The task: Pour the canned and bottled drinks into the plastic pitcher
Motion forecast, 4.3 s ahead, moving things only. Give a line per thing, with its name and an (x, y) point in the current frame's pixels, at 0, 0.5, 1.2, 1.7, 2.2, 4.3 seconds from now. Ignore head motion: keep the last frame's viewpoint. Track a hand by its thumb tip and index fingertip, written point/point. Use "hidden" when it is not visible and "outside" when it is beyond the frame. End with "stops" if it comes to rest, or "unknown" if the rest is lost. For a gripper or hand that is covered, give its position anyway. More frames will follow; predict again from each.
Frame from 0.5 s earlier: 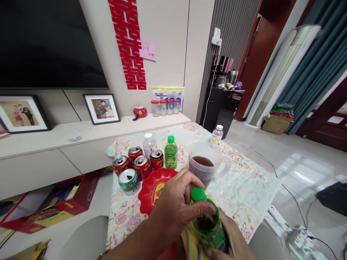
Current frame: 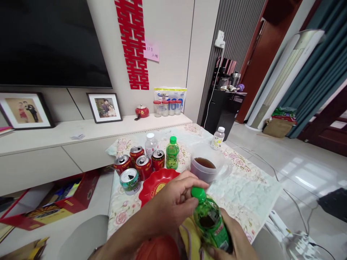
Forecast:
green plastic tea bottle: (211, 224) (212, 221) (238, 205) (250, 169) (249, 164) (249, 161)
green bottle cap: (198, 194) (195, 190) (168, 175) (155, 183) (156, 186) (156, 187)
left hand: (203, 202)/(210, 191) (205, 193)/(199, 184) (174, 174)/(167, 174) (160, 182)/(154, 181) (160, 185)/(154, 183) (161, 186)/(155, 184)
right hand: (211, 247)/(201, 214) (209, 241)/(202, 210) (236, 220)/(231, 197) (259, 182)/(257, 167) (263, 173)/(257, 160) (268, 167)/(259, 161)

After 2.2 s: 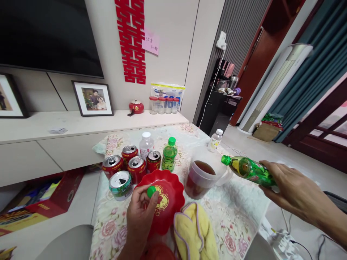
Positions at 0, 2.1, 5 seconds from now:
right hand: (264, 180)/(258, 167) (270, 175)/(262, 168) unknown

